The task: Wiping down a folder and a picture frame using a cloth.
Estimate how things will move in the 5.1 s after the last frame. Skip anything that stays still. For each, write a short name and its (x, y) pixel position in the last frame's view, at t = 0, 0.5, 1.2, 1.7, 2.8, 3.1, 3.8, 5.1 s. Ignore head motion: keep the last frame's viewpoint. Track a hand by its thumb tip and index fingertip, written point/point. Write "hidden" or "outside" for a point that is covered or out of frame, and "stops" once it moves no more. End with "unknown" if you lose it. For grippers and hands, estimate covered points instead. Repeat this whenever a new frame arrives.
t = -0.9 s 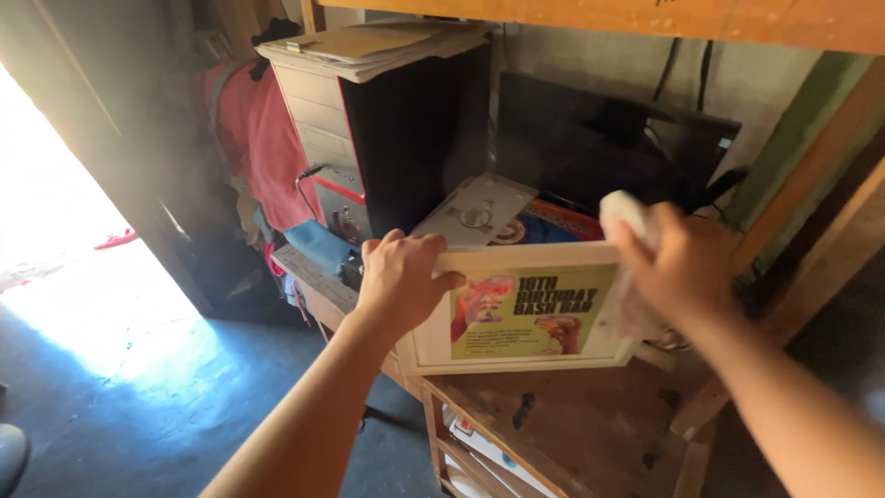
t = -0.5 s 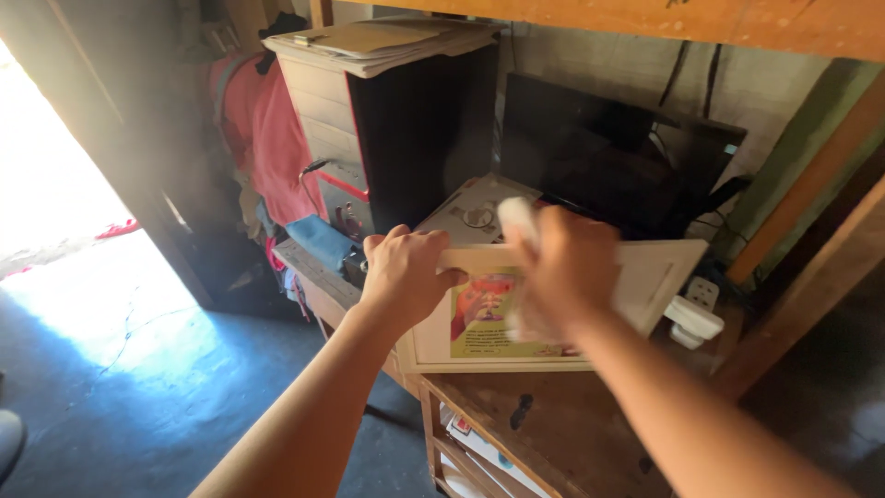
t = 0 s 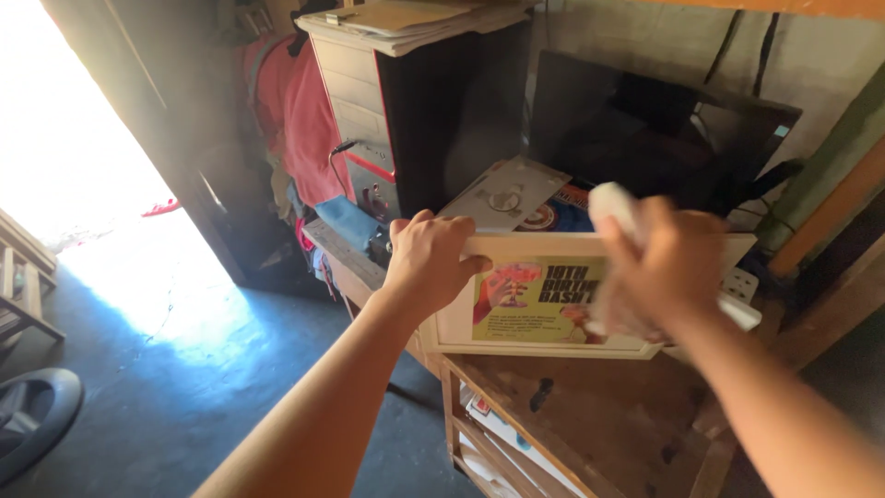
white picture frame with birthday poster: (560, 295) (555, 298) (551, 297) (570, 294) (547, 320) (545, 310) (542, 297) (556, 297)
white wiping cloth: (618, 263) (625, 268) (679, 268) (520, 263) (622, 261) (575, 248) (622, 275) (586, 297)
left hand: (488, 267)/(465, 245) (488, 271)/(467, 249) (488, 268)/(466, 247) (496, 266)/(476, 244) (446, 316)/(451, 324) (442, 294)/(449, 313) (408, 259)/(446, 292) (421, 245)/(451, 285)
right hand: (603, 219)/(634, 232) (610, 213)/(635, 228) (676, 216)/(695, 228) (508, 223)/(538, 226) (599, 195)/(620, 210) (558, 196)/(587, 161) (607, 231)/(621, 182) (546, 297)/(565, 228)

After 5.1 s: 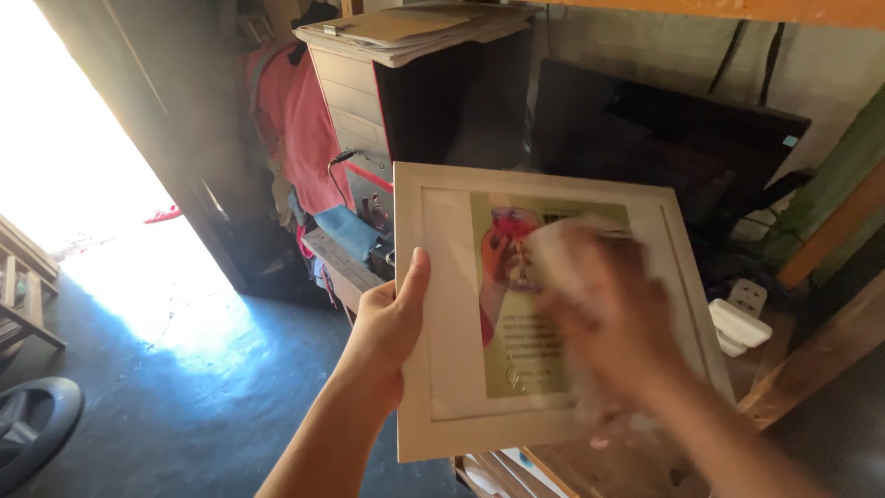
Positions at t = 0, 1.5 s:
white wiping cloth: (584, 304) (646, 290)
right hand: (543, 305)/(563, 235) (632, 235)/(657, 237)

